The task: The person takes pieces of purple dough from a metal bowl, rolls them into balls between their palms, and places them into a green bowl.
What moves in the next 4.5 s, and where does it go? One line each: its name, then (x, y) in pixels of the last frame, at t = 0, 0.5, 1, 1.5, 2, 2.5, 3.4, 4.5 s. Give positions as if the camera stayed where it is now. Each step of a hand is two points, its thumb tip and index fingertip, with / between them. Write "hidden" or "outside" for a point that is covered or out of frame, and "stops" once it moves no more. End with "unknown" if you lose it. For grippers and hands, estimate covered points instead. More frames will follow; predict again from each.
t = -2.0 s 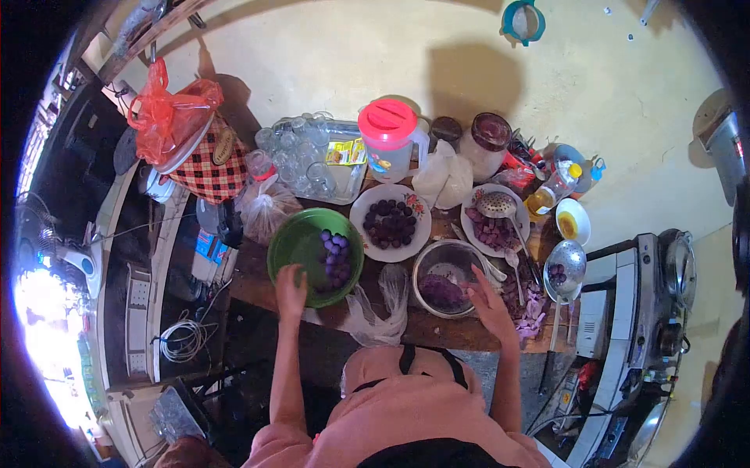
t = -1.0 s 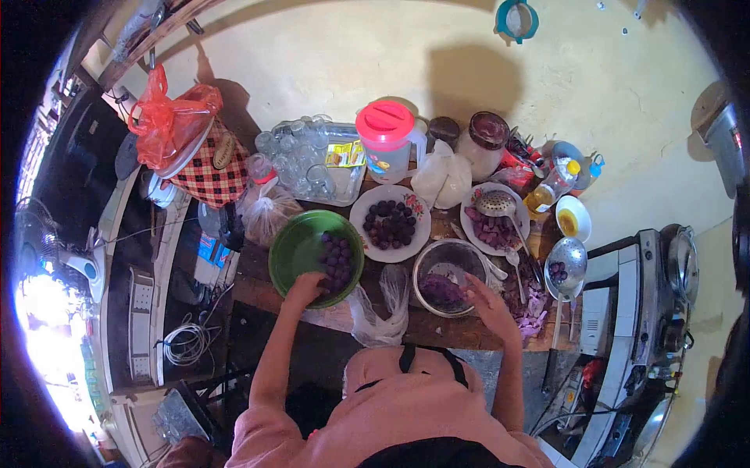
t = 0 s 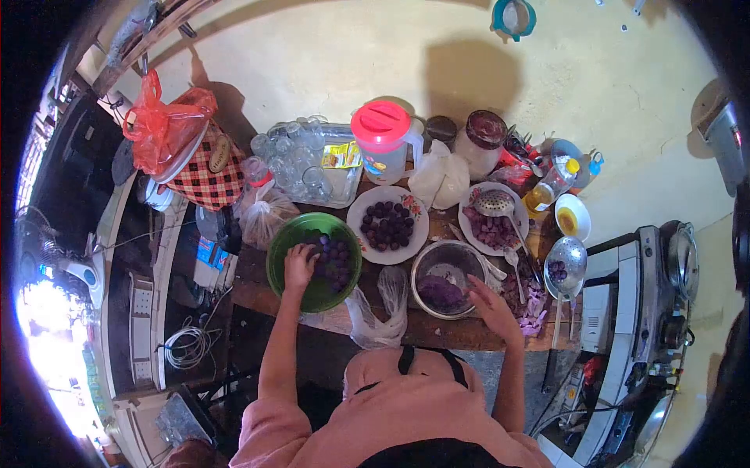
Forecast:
right hand: (472, 295)/(471, 277) (472, 296)/(470, 277) (464, 296)/(463, 277) (466, 298)/(463, 280) (470, 300)/(468, 282) (471, 297)/(470, 280) (440, 282)/(440, 267) (439, 275)/(439, 261)

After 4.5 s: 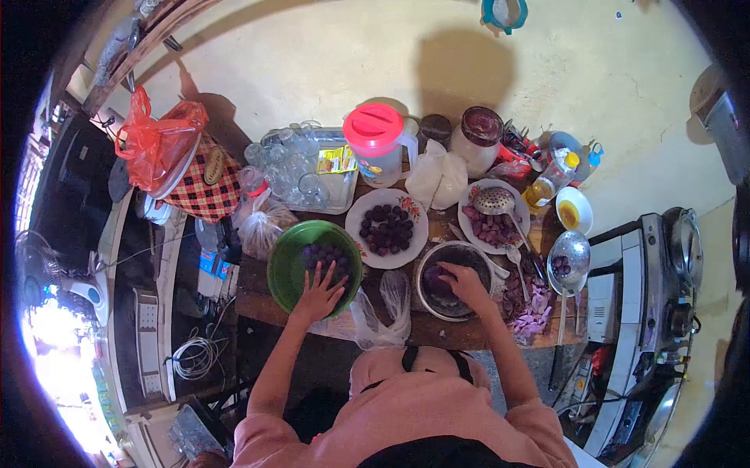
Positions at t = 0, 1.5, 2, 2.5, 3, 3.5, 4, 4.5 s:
large lump of purple dough: (438, 281) (439, 283) (443, 286) (444, 279) (459, 270) (439, 275) (440, 278) hidden
small purple dough ball: hidden hidden hidden hidden (414, 297) (394, 293) (394, 276) hidden
left hand: (342, 292)/(346, 277) (294, 295)/(269, 274) (296, 294)/(271, 272) (429, 276)/(434, 263) (415, 273)/(406, 291) (378, 265)/(408, 263) (384, 251)/(406, 245) (439, 247)/(450, 256)
right hand: (441, 278)/(440, 263) (442, 277)/(440, 268) (455, 280)/(453, 275) (443, 293)/(445, 262) (446, 283)/(460, 261) (429, 265)/(439, 256) (437, 267)/(445, 266) (432, 283)/(443, 272)

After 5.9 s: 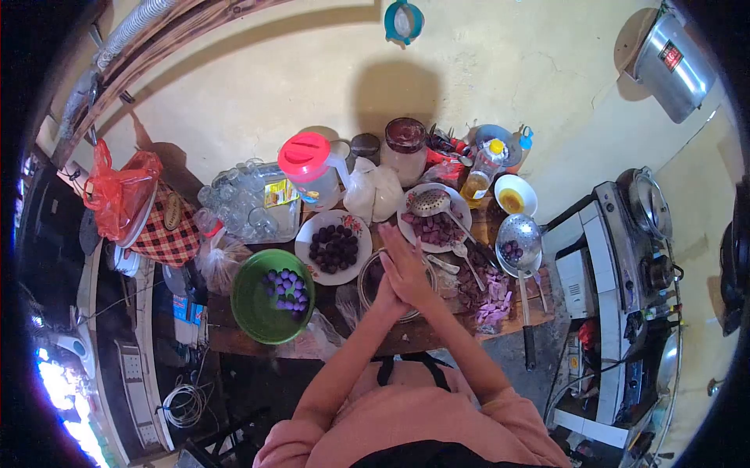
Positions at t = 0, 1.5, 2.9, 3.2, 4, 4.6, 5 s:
left hand: (387, 256)/(408, 243) (378, 271)/(406, 239) (380, 260)/(418, 247) (375, 259)/(411, 242) (370, 261)/(412, 244) (358, 270)/(394, 243) (369, 264)/(411, 252)
right hand: (383, 261)/(389, 230) (371, 287)/(365, 253) (386, 267)/(384, 233) (375, 278)/(369, 249) (376, 273)/(374, 233) (361, 285)/(363, 240) (354, 288)/(351, 243)

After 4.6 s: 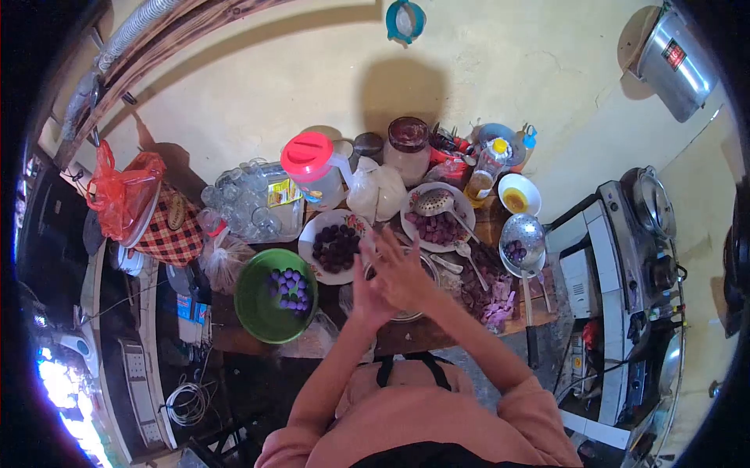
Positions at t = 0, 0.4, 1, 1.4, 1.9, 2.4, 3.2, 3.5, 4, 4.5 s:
left hand: (361, 270)/(397, 243) (372, 264)/(414, 252) (368, 261)/(406, 243) (371, 264)/(407, 247) (383, 252)/(424, 245) (391, 265)/(410, 247) (375, 259)/(411, 243) (391, 264)/(437, 248) (397, 259)/(423, 245) (379, 260)/(408, 244)
right hand: (363, 285)/(365, 240) (356, 289)/(353, 244) (348, 288)/(348, 242) (366, 281)/(362, 241) (408, 249)/(408, 214) (382, 276)/(388, 241) (386, 287)/(382, 251) (384, 282)/(386, 249) (386, 309)/(374, 276) (384, 299)/(378, 261)

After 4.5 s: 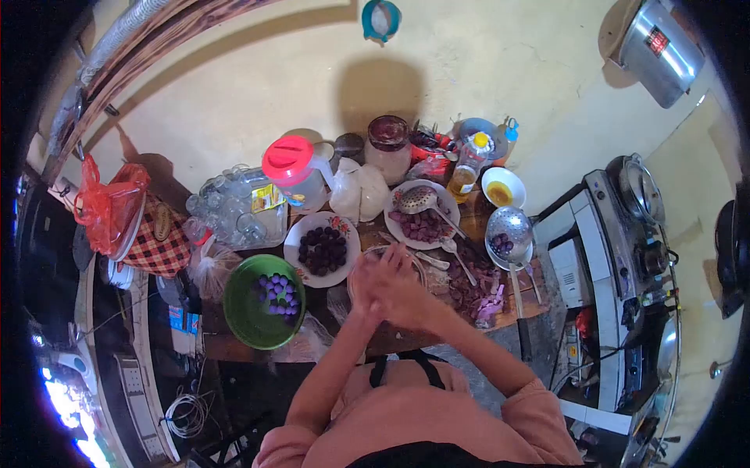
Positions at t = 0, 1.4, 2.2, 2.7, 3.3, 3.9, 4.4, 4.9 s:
large lump of purple dough: (363, 278) (363, 278) (363, 278) (373, 272) (376, 277) (374, 277) (378, 281) (387, 287)
left hand: (363, 261)/(391, 243) (377, 256)/(412, 251) (293, 296)/(293, 299) (248, 319)/(260, 311) (358, 298)/(347, 286) (359, 299)/(352, 285) (357, 295)/(342, 284) (396, 276)/(398, 268)
right hand: (370, 300)/(361, 261) (418, 249)/(398, 213) (392, 259)/(393, 236) (388, 278)/(389, 258) (381, 296)/(374, 272) (379, 288)/(376, 263) (376, 307)/(372, 282) (377, 314)/(377, 292)

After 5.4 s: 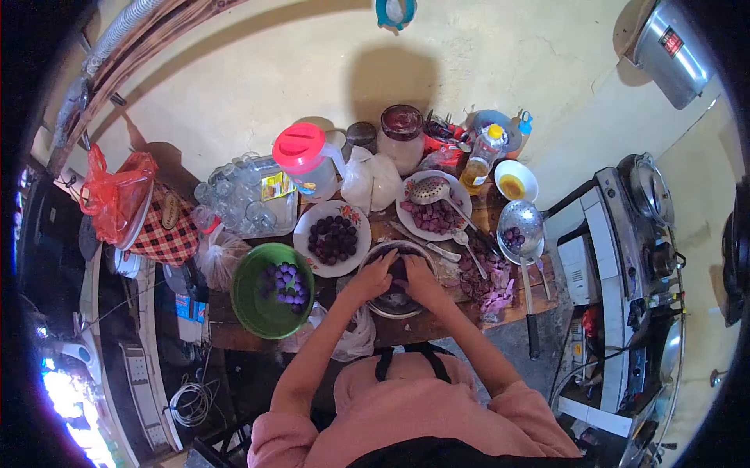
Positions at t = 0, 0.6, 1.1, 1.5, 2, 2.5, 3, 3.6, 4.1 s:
small purple dough piece: hidden hidden (428, 255) (429, 262) (433, 263) (432, 262) (394, 265) (401, 264) hidden
left hand: (387, 272)/(393, 250) (395, 291)/(389, 254) (413, 286)/(402, 263) (415, 278)/(412, 266) (415, 273)/(415, 266) (406, 255)/(408, 247) (385, 247)/(396, 255) (384, 243)/(407, 235) (336, 254)/(351, 255)
right hand: (402, 278)/(404, 254) (404, 268)/(400, 260) (427, 251)/(424, 246) (435, 256)/(429, 253) (441, 254)/(428, 253) (443, 248)/(428, 248) (405, 266)/(405, 245) (380, 269)/(425, 223) (427, 250)/(432, 233)

